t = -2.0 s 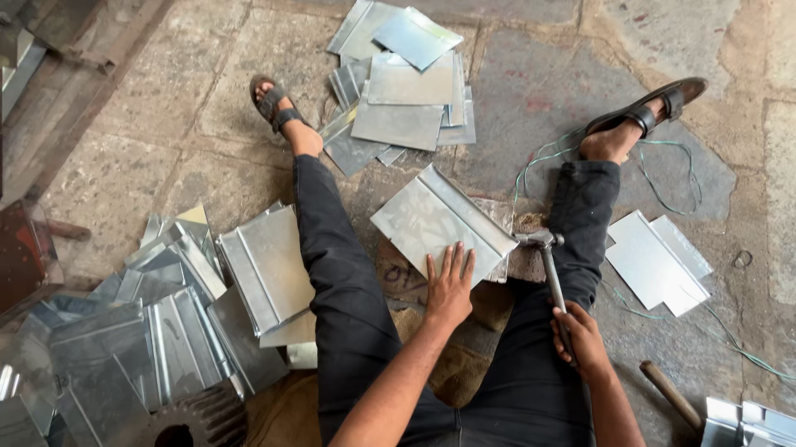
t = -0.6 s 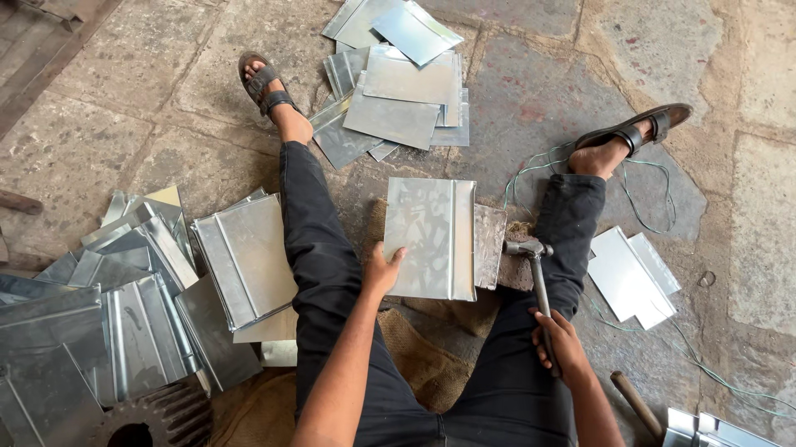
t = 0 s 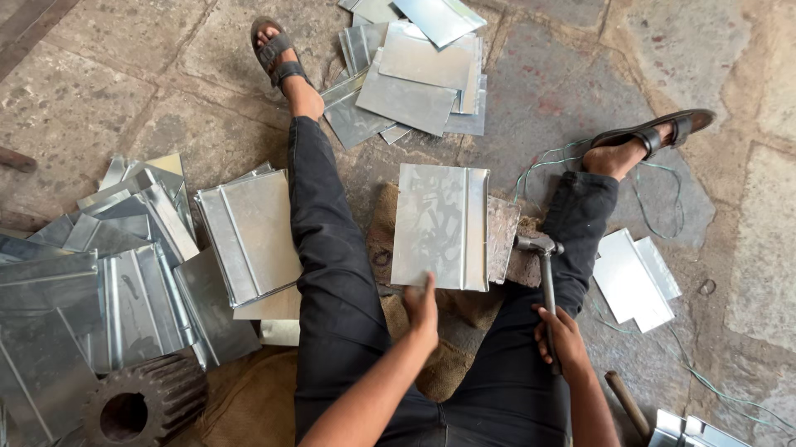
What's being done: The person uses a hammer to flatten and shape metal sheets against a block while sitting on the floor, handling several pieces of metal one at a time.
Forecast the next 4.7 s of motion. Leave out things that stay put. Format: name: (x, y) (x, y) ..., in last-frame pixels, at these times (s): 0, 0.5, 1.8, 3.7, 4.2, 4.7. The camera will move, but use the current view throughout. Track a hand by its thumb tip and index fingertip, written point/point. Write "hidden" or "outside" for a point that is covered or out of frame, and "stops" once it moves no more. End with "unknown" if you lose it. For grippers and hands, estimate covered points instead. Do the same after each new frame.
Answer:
ball-peen hammer: (547, 286) (552, 285) (553, 271) (505, 273) (762, 346) (661, 229)
metal sheet with folded edge: (440, 227) (432, 198) (464, 176) (463, 179) (464, 183) (464, 190)
left hand: (430, 276)/(424, 289) (397, 208)/(374, 218) (436, 182)/(406, 190) (433, 187)/(407, 195) (432, 192)/(404, 200) (430, 198)/(403, 203)
right hand: (545, 311)/(535, 309) (546, 308)/(538, 306) (553, 312)/(526, 322) (526, 297)/(523, 307) (708, 357)/(671, 302) (605, 304)/(614, 305)

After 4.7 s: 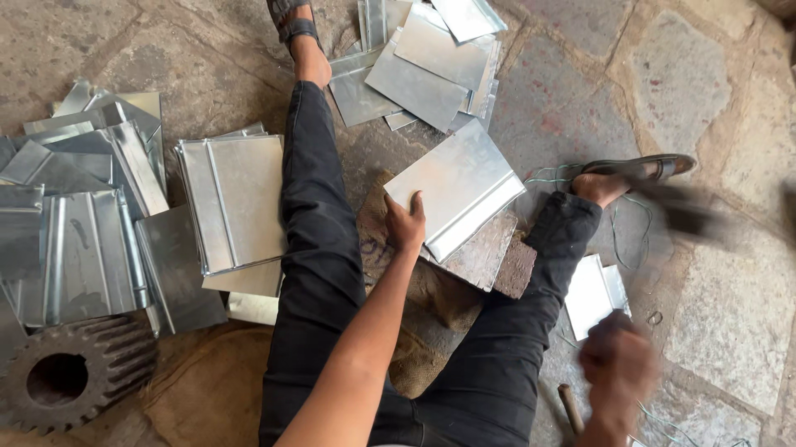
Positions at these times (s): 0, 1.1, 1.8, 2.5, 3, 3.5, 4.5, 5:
ball-peen hammer: (647, 267) (616, 317) (720, 373) (789, 385) (671, 241) (519, 275) (777, 367) (568, 271)
metal sheet with folded edge: (455, 190) (445, 205) (430, 203) (425, 209) (428, 208) (428, 207) (434, 207) (438, 209)
left hand: (420, 192)/(389, 191) (406, 206)/(382, 206) (392, 208)/(365, 207) (388, 209)/(361, 210) (396, 207)/(368, 207) (394, 206)/(363, 205) (396, 203)/(371, 205) (396, 199)/(368, 199)
right hand: (585, 328)/(591, 328) (554, 304)/(546, 302) (641, 338)/(597, 318) (762, 392)/(747, 340) (643, 305)/(617, 303) (539, 300)/(528, 311) (747, 386)/(715, 353) (553, 308)/(543, 313)

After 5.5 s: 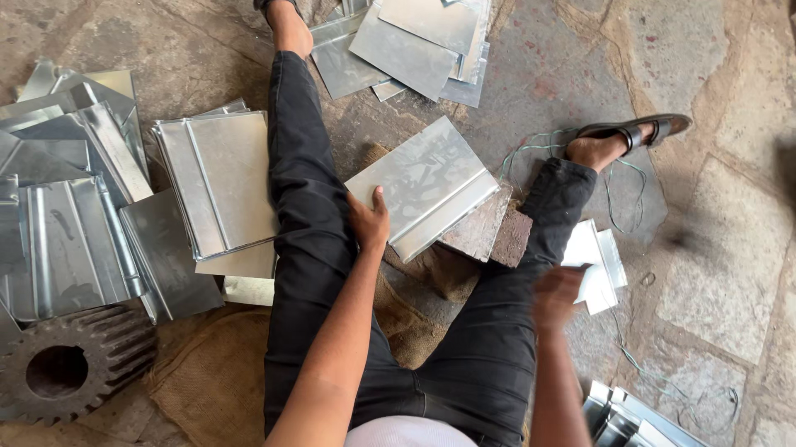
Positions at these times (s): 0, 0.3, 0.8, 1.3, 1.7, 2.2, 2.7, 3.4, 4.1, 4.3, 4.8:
ball-peen hammer: (622, 261) (576, 233) (535, 241) (713, 333) (597, 243) (518, 251) (733, 332) (752, 352) (740, 342) (589, 281) (739, 350)
metal sheet with folded edge: (422, 187) (422, 187) (424, 189) (420, 190) (423, 186) (421, 184) (434, 181) (437, 179) (442, 174) stops
left hand: (378, 188)/(354, 192) (379, 188)/(356, 190) (385, 190)/(361, 191) (376, 189)/(355, 186) (378, 187)/(355, 183) (378, 186)/(356, 184) (393, 180)/(368, 183) (395, 177)/(377, 182) (400, 171)/(375, 172) stops
right hand: (558, 268)/(571, 255) (559, 278)/(546, 286) (529, 282)/(518, 290) (642, 338)/(628, 304) (582, 292)/(565, 305) (517, 280)/(517, 295) (696, 341)/(666, 308) (721, 367)/(684, 332) (713, 363)/(678, 329) (546, 309)/(525, 308) (737, 378)/(693, 345)

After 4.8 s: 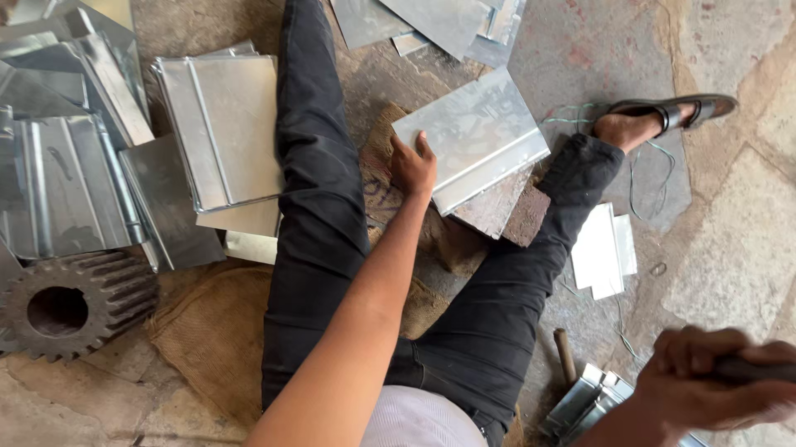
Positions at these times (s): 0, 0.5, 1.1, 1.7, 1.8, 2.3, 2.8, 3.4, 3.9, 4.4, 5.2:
ball-peen hammer: (774, 371) (558, 249) (516, 261) (664, 333) (511, 255) (769, 397) (543, 259) (588, 299) (668, 291) (494, 239) (497, 235)
metal sheet with folded edge: (470, 140) (469, 140) (470, 140) (465, 135) (464, 126) (465, 130) (465, 124) (468, 119) (469, 117) (467, 114) (464, 145)
left hand: (422, 136)/(400, 139) (420, 135)/(399, 138) (419, 132)/(398, 133) (413, 133)/(396, 138) (412, 133)/(396, 138) (412, 132)/(400, 140) (412, 122)/(394, 122) (416, 115)/(405, 125) (413, 113)/(400, 119) (410, 114)/(390, 118) (443, 151)/(421, 115)
right hand: (767, 400)/(721, 358) (552, 300)/(535, 310) (516, 301)/(512, 309) (592, 315)/(601, 300) (505, 296)/(500, 307) (705, 373)/(687, 352) (535, 317)/(525, 324) (537, 293)/(530, 298) (580, 322)/(560, 320) (490, 277)/(476, 284) (481, 275)/(483, 269)

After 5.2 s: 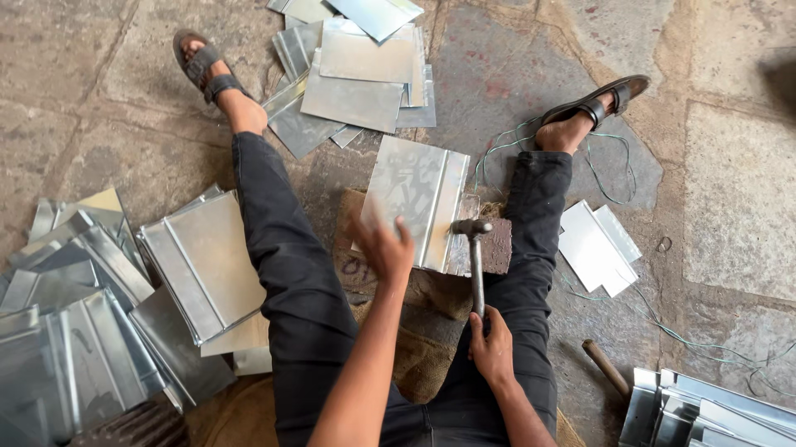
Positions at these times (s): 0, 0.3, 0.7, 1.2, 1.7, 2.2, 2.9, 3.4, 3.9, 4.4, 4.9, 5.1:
ball-peen hammer: (476, 271) (477, 274) (474, 294) (529, 292) (522, 297) (509, 279) (484, 246) (482, 291) (488, 271) (480, 273) (495, 247) (524, 228)
metal sheet with folded edge: (414, 204) (413, 208) (412, 206) (411, 207) (412, 208) (413, 207) (410, 203) (414, 215) (406, 228) (400, 231) (398, 226) (399, 224)
left hand: (400, 215)/(368, 193) (432, 221)/(420, 193) (428, 217)/(414, 190) (419, 215)/(415, 189) (419, 218)/(415, 192) (420, 218)/(414, 192) (422, 219)/(412, 192) (422, 207)/(384, 178) (421, 224)/(380, 191) (421, 230)/(419, 199) (423, 226)/(421, 200) (423, 224)/(422, 196)
right hand: (473, 313)/(477, 307) (474, 308)/(484, 293) (466, 319)/(476, 306) (521, 315)/(498, 314) (519, 319)/(499, 336) (507, 294)/(491, 311) (486, 269)/(481, 289) (484, 296)/(483, 304) (481, 294)/(497, 261) (476, 291)/(483, 263) (479, 260)/(487, 243) (512, 264)/(521, 243)

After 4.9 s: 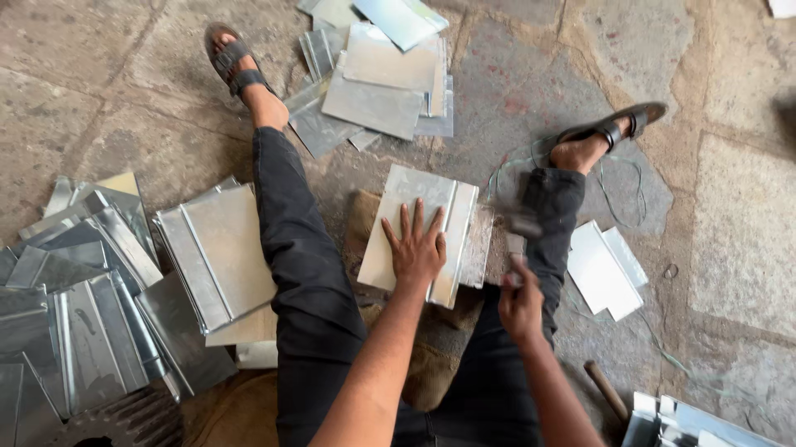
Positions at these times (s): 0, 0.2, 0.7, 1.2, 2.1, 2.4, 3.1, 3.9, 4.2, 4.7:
ball-peen hammer: (516, 258) (545, 240) (528, 248) (503, 263) (533, 242) (544, 246) (498, 286) (513, 294) (513, 295) (507, 289)
metal sheet with folded edge: (418, 236) (419, 233) (417, 231) (416, 234) (412, 248) (411, 251) (421, 244) (421, 233) (382, 220) (402, 214)
left hand: (443, 236)/(441, 210) (443, 234)/(443, 207) (440, 235)/(441, 209) (440, 233)/(439, 207) (435, 254)/(437, 224) (436, 256)/(438, 226) (428, 256)/(434, 235) (396, 276)/(395, 267) (311, 238)/(317, 258) (380, 182)/(356, 159)
right hand: (500, 270)/(509, 254) (533, 277)/(542, 256) (520, 281)/(529, 263) (497, 286)/(503, 271) (519, 266)/(527, 255) (536, 280)/(547, 259) (500, 305)/(506, 284) (514, 316)/(520, 294) (517, 310)/(520, 295) (508, 305)/(506, 297)

